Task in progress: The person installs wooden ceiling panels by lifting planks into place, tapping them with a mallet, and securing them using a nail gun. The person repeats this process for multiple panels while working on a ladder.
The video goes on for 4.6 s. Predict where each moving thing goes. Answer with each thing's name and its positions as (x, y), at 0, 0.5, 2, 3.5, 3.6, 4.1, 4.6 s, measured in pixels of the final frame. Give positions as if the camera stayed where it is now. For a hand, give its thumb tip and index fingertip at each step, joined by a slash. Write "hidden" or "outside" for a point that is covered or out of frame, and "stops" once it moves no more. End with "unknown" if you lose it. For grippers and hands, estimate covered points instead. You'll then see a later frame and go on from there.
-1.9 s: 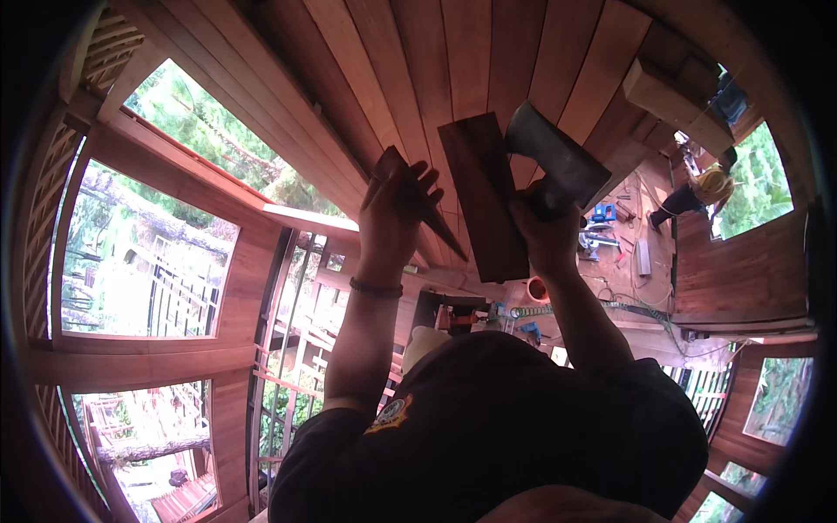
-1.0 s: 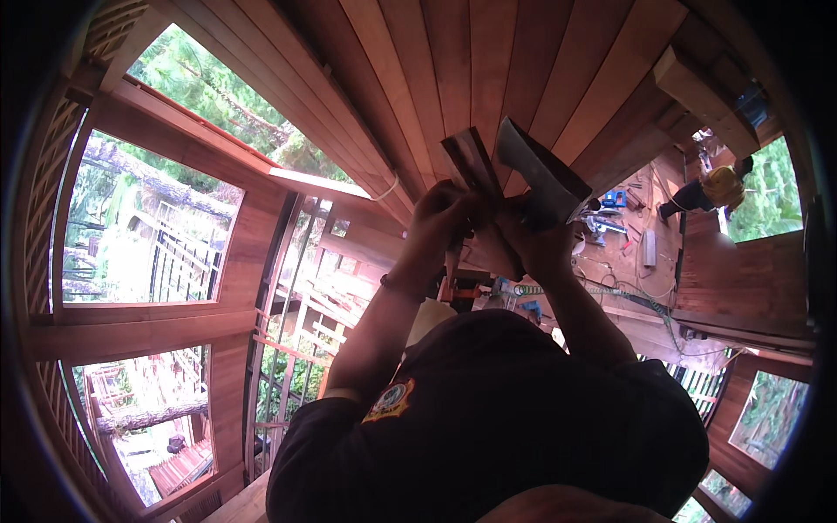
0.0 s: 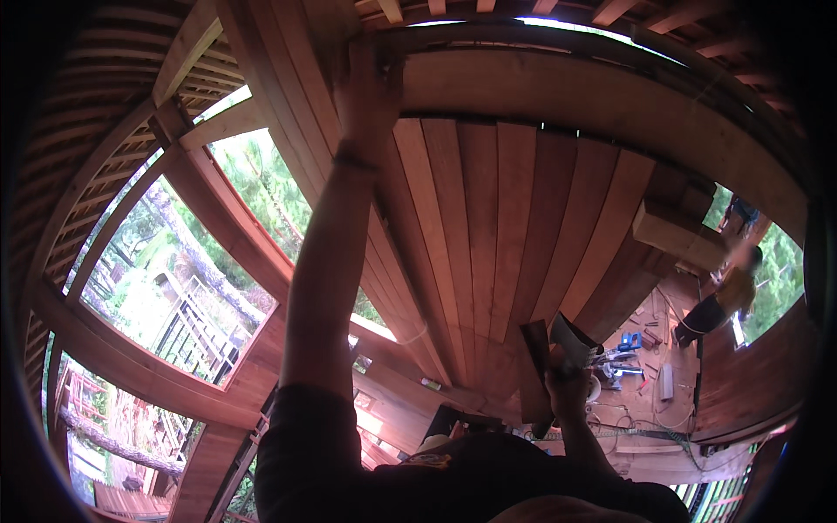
hatchet with dark handle: (570, 348) (577, 353) (608, 318) (633, 133) (595, 73) (526, 8) (449, 8)
short flat wooden board: (535, 371) (542, 369) (547, 75) (407, 16) (393, 22) (363, 297) (387, 347)
left hand: (398, 61)/(386, 41) (412, 59)/(414, 53) (543, 112)/(527, 83) (409, 25)/(404, 19) (365, 61)/(357, 45) (336, 344)/(342, 333) (367, 380)/(373, 375)
right hand: (549, 369)/(553, 373) (556, 370)/(562, 373) (590, 347)/(588, 344) (652, 195)/(660, 152) (620, 118)/(619, 82) (556, 14)/(544, 0) (473, 10)/(464, 5)

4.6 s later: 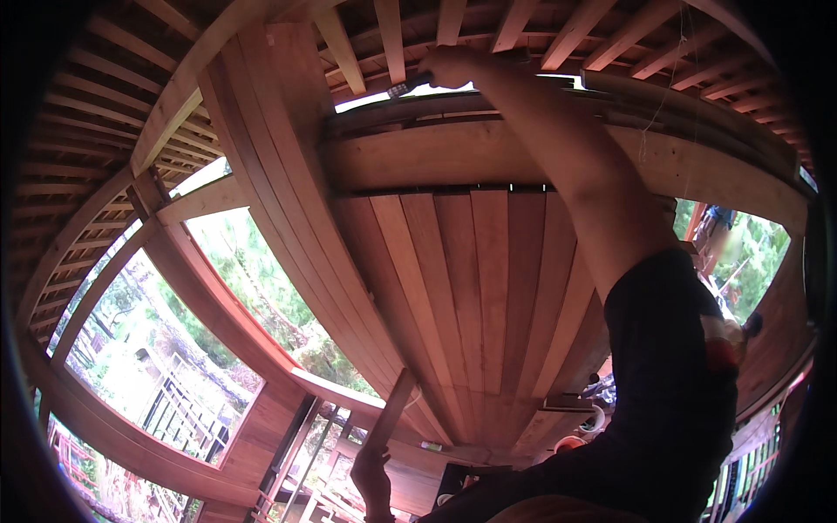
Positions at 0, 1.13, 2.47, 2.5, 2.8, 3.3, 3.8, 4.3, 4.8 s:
hatchet with dark handle: (412, 84) hidden (517, 86) stops
short flat wooden board: (388, 416) (501, 322) (515, 154) (527, 116) outside outside outside stops
left hand: (374, 450)/(379, 445) (442, 346)/(450, 316) (462, 180)/(456, 164) (473, 140)/(465, 124) outside outside outside stops
right hand: (433, 82)/(424, 78) (561, 292)/(548, 270) (709, 170)/(711, 162) (719, 148)/(721, 140) (690, 134)/(692, 134) (694, 137)/(694, 139) stops

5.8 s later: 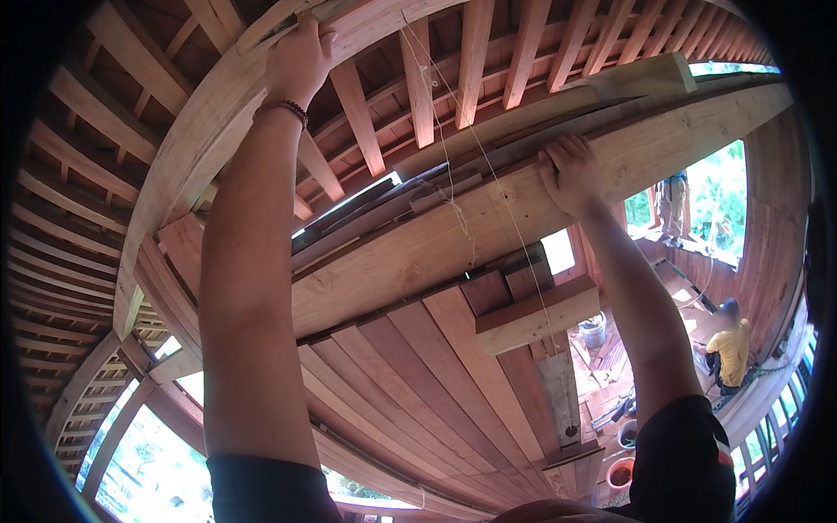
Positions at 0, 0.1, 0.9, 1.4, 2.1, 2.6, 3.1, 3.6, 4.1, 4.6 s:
short flat wooden board: (364, 12) (363, 12) (364, 14) (361, 14) (387, 90) (403, 142) (361, 187) (360, 185) (261, 215) (306, 420)
left hand: (333, 32)/(312, 27) (333, 32)/(312, 28) (335, 33)/(314, 31) (334, 32)/(315, 29) (315, 62)/(300, 62) (376, 157)/(376, 149) (364, 196)/(355, 187) (348, 207)/(340, 197) (280, 251)/(244, 234) (339, 438)/(303, 419)
right hand: (544, 155)/(549, 154) (545, 155)/(549, 155) (545, 153)/(551, 154) (545, 154)/(551, 155) (547, 153)/(551, 150) (551, 151)/(557, 151) (550, 152)/(555, 150) (550, 150)/(555, 148) (563, 152)/(563, 140) (445, 180)/(435, 157)

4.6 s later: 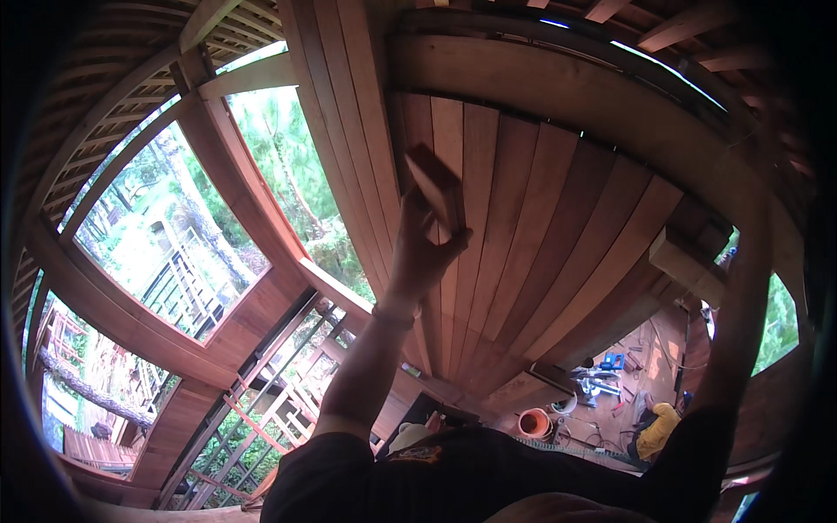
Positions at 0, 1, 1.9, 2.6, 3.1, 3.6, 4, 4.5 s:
hatchet with dark handle: (583, 49) (670, 119) (677, 196) (674, 188) (717, 241) (699, 198) (705, 204) (715, 205)
short flat wooden board: (435, 191) (520, 149) (629, 105) (627, 104) (658, 108) (651, 108) (657, 108) (661, 114)
left hand: (460, 233)/(433, 188) (523, 173)/(506, 118) (626, 133)/(620, 80) (632, 145)/(626, 88) (649, 141)/(642, 75) (642, 137)/(637, 82) (653, 138)/(643, 73) (642, 150)/(642, 76)
right hand: (720, 118)/(722, 96) (657, 173)/(665, 153) (652, 262)/(669, 251) (653, 256)/(672, 250) (669, 283)/(680, 270) (671, 254)/(683, 249) (675, 263)/(687, 259) (669, 260)/(678, 262)

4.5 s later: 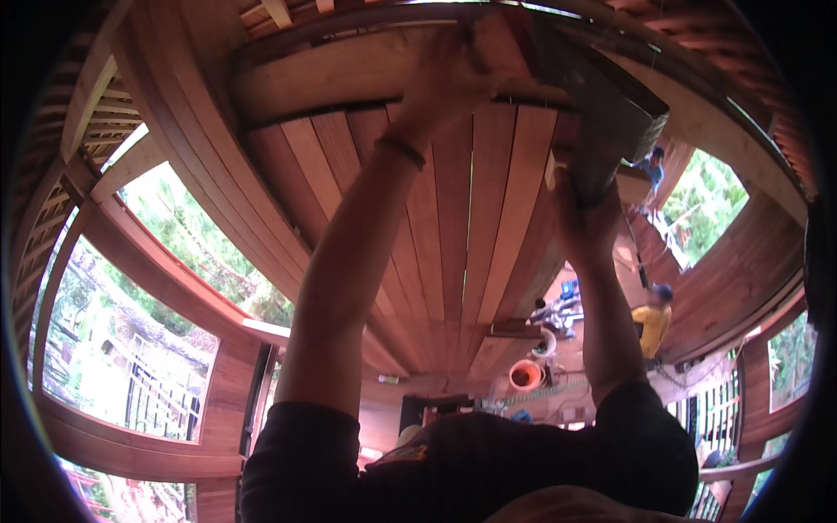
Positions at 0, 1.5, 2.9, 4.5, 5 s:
hatchet with dark handle: (602, 111) (655, 151) (700, 273) (534, 366) (518, 412)
short flat wooden board: (502, 47) (567, 69) (660, 119) hidden hidden
left hand: (494, 89)/(470, 19) (422, 59)/(420, 16) (425, 62)/(417, 12) unknown
right hand: (562, 179)/(573, 178) (594, 209)/(600, 206) (596, 221)/(603, 220) (535, 390)/(539, 388) (526, 431)/(532, 431)

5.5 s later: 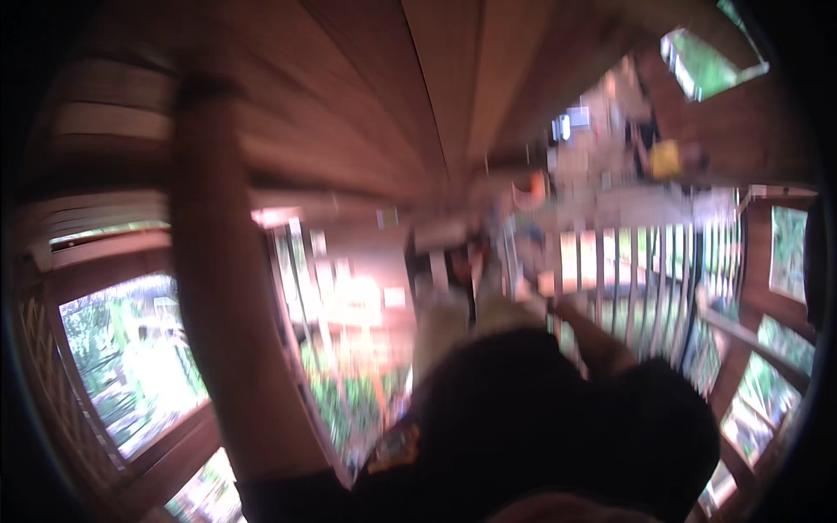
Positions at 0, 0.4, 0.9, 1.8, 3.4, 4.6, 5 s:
hatchet with dark handle: (520, 239) (505, 210) hidden hidden hidden hidden hidden
right hand: (540, 305)/(547, 301) (520, 248)/(526, 244) unknown

